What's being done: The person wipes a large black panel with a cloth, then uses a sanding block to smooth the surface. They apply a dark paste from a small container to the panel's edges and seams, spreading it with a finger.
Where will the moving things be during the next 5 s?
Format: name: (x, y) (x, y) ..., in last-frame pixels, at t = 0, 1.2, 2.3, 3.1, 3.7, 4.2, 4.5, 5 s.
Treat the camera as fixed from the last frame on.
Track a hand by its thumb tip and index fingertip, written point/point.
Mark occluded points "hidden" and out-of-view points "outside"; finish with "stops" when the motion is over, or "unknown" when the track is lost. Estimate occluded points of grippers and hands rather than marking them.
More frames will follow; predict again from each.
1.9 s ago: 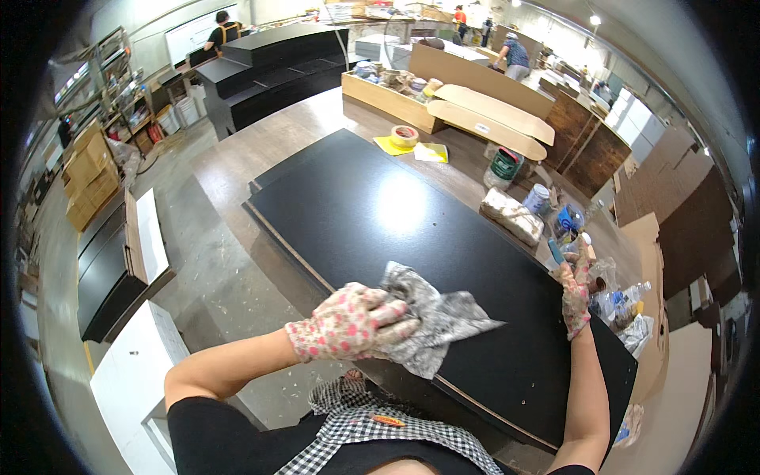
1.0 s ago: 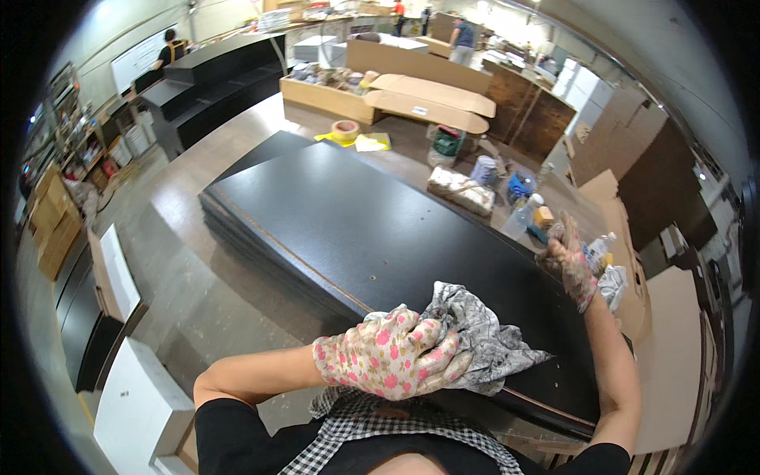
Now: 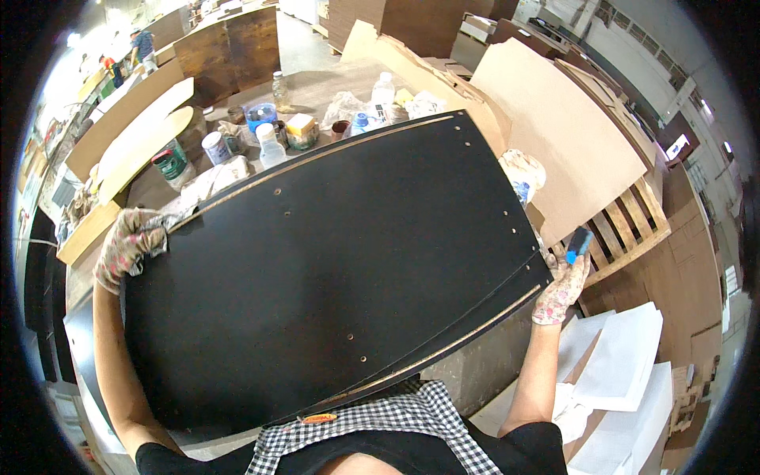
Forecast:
gray stained cloth: (164, 223) (289, 198) (300, 193) (299, 190) (290, 191) stops
blue sanding block: (578, 245) (495, 218) (448, 169) (427, 160) (501, 219) (514, 237) (538, 250) (500, 239)
large black panel: (327, 267) (345, 284) (341, 285) (334, 286) (337, 280) (328, 278) (331, 274) (334, 273)
left hand: (161, 234)/(156, 224) (270, 228)/(270, 201) (280, 224)/(282, 194) (279, 220)/(282, 192) (270, 216)/(271, 191) (264, 213)/(263, 188) (261, 211)/(260, 187) (268, 212)/(268, 186)
right hand: (582, 260)/(583, 250) (515, 225)/(503, 198) (461, 182)/(454, 164) (439, 175)/(433, 160) (512, 236)/(507, 212) (524, 255)/(519, 231) (545, 265)/(541, 243) (512, 255)/(508, 236)

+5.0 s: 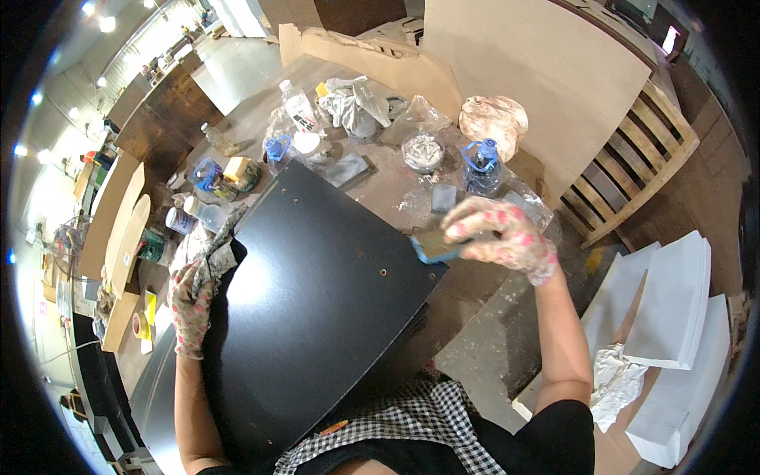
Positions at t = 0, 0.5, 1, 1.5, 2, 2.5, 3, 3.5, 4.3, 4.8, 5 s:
gray stained cloth: (217, 255) (219, 252) (354, 180) (434, 214) (192, 330) (195, 444) (175, 385) (191, 294) (195, 306) (191, 336) (185, 346)
blue sanding block: (439, 245) (498, 287) (323, 404) (328, 371) (327, 342) (326, 322) (448, 313) (400, 350) (345, 422) (289, 455) (340, 424)
large black panel: (291, 315) (295, 319) (281, 347) (281, 347) (246, 377) (240, 383) (253, 350) (284, 294) (294, 314) stops
left hand: (205, 285)/(196, 263) (203, 284)/(198, 262) (332, 227)/(340, 186) (416, 228)/(432, 196) (192, 368)/(178, 344) (209, 474)/(191, 462) (158, 423)/(152, 412) (168, 323)/(159, 309) (169, 332)/(158, 317) (166, 354)/(152, 337) (161, 362)/(149, 345)
right hand: (464, 262)/(452, 237) (520, 300)/(511, 278) (358, 407)/(334, 396) (362, 383)/(336, 354) (352, 367)/(332, 321) (352, 352)/(331, 305) (457, 340)/(472, 315) (415, 368)/(413, 356) (361, 437)/(348, 426) (313, 471)/(291, 464) (347, 432)/(342, 428)

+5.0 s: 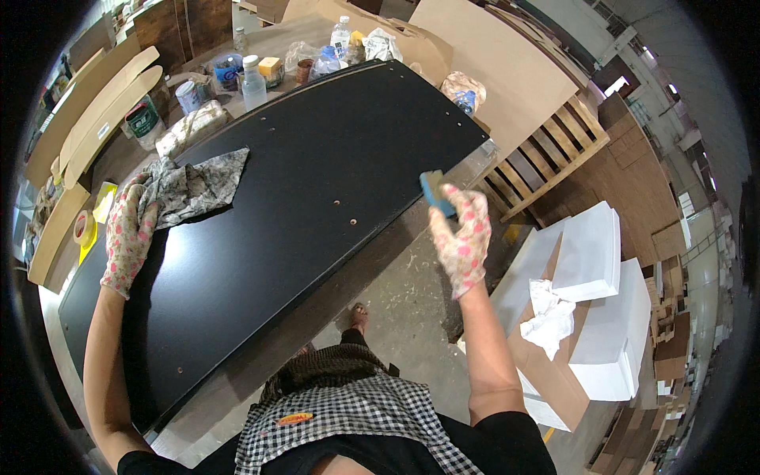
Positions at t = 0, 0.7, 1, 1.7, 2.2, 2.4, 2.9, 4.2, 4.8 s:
gray stained cloth: (196, 186) (192, 188) (193, 191) (109, 284) (101, 289) (96, 291) (100, 288) (180, 228) (481, 171)
blue sanding block: (437, 194) (294, 323) (250, 371) (174, 435) (145, 468) (138, 449) (142, 444) (490, 152) (409, 80)
large black panel: (297, 196) (277, 205) (267, 220) (170, 295) (136, 352) (127, 365) (124, 349) (301, 185) (353, 131)
left hand: (149, 210)/(142, 182) (150, 210)/(141, 186) (149, 215)/(140, 189) (83, 301)/(74, 276) (84, 297)/(74, 270) (83, 299)/(73, 275) (82, 297)/(71, 269) (139, 253)/(130, 209) (462, 168)/(475, 136)
right hand: (434, 215)/(447, 187) (323, 341)/(314, 308) (279, 395)/(254, 374) (200, 448)/(170, 433) outside/(143, 472) (162, 465)/(132, 455) (171, 464)/(146, 456) (492, 164)/(494, 148) (427, 78)/(407, 73)

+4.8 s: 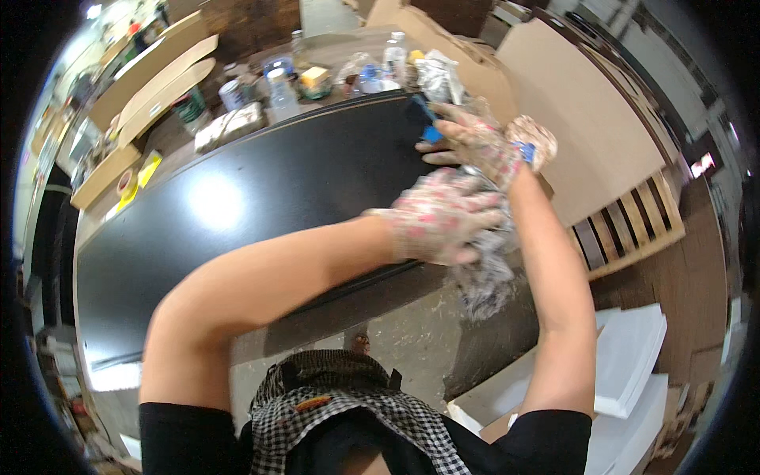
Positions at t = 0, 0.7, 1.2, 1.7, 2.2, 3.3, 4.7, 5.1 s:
gray stained cloth: (484, 261) (129, 352) (99, 298) (76, 317) (89, 361) (68, 369) (55, 321) (102, 325)
blue sanding block: (425, 121) (460, 116) (180, 124) (144, 189) (93, 253) (92, 387) (100, 239) (106, 233)
large black panel: (297, 190) (218, 269) (149, 278) (108, 300) (69, 313) (69, 313) (69, 313) (84, 291)
left hand: (459, 252)/(492, 212) (112, 369)/(101, 355) (105, 335)/(93, 313) (77, 344)/(73, 336) (98, 371)/(81, 376) (80, 384)/(64, 380) (56, 326)/(54, 316) (98, 341)/(96, 328)
right hand: (441, 122)/(431, 111) (473, 117)/(465, 105) (187, 133)/(188, 110) (146, 197)/(143, 163) (97, 256)/(92, 248) (99, 388)/(88, 383) (107, 252)/(100, 238) (111, 239)/(106, 229)

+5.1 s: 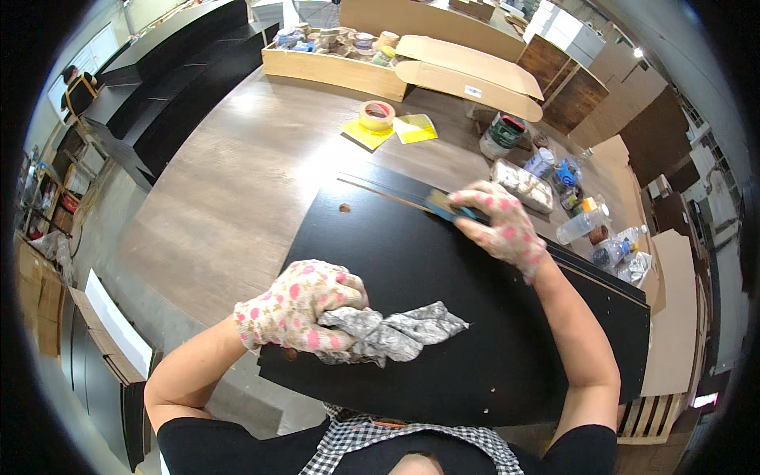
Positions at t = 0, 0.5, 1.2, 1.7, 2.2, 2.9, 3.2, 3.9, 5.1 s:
gray stained cloth: (392, 332) (387, 340) (453, 367) (474, 363) (545, 367) (586, 382) (588, 382) (589, 385) (453, 359)
blue sanding block: (449, 207) (529, 245) (580, 266) (597, 275) (595, 279) (650, 306) (638, 302) (629, 298) (402, 205)
large black panel: (463, 303) (497, 318) (512, 315) (525, 319) (579, 333) (608, 338) (605, 336) (590, 332) (456, 303)
left hand: (348, 342)/(350, 317) (341, 348)/(335, 325) (424, 362)/(424, 341) (446, 357)/(472, 347) (534, 360)/(537, 348) (580, 380)/(576, 368) (579, 382)/(579, 370) (575, 386)/(581, 370) (424, 376)/(441, 343)
right hand: (458, 225)/(453, 204) (537, 263)/(532, 243) (576, 272)/(579, 256) (591, 283)/(596, 268) (601, 295)/(604, 281) (649, 312)/(650, 305) (636, 308)/(638, 301) (628, 307)/(629, 295) (417, 221)/(405, 199)

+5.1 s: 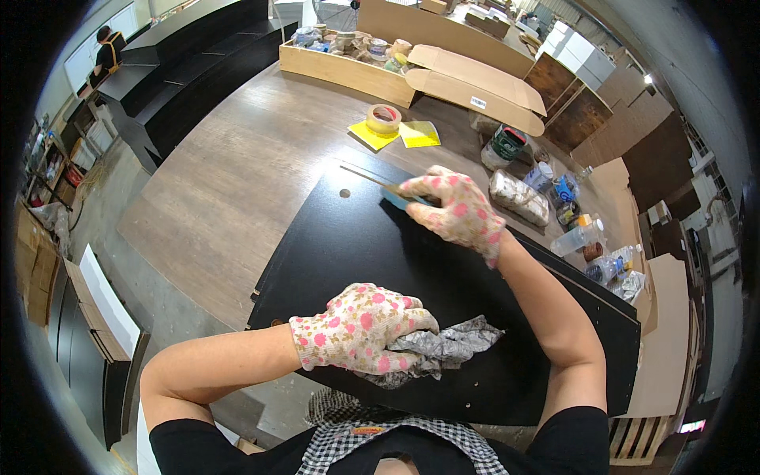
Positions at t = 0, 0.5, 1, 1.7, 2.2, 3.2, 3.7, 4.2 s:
gray stained cloth: (439, 347) (435, 339) (565, 365) (586, 366) (610, 335) (527, 243) (304, 105) (261, 116)
blue sanding block: (400, 196) (450, 222) (619, 316) (636, 326) (653, 350) (637, 369) stops
large black panel: (445, 291) (493, 324) (572, 344) (587, 343) (595, 357) (554, 346) (402, 315) (407, 309)
left hand: (409, 361)/(428, 330) (401, 347)/(411, 322) (557, 371)/(551, 353) (584, 368)/(581, 356) (596, 347)/(611, 332) (519, 247)/(518, 231) (313, 115)/(301, 99) (249, 166)/(255, 137)
right hand: (414, 211)/(404, 191) (468, 235)/(452, 219) (624, 326)/(621, 313) (638, 333)/(633, 322) (653, 362)/(656, 344) (639, 378)/(647, 370) (645, 375)/(646, 368) (644, 374)/(649, 364)

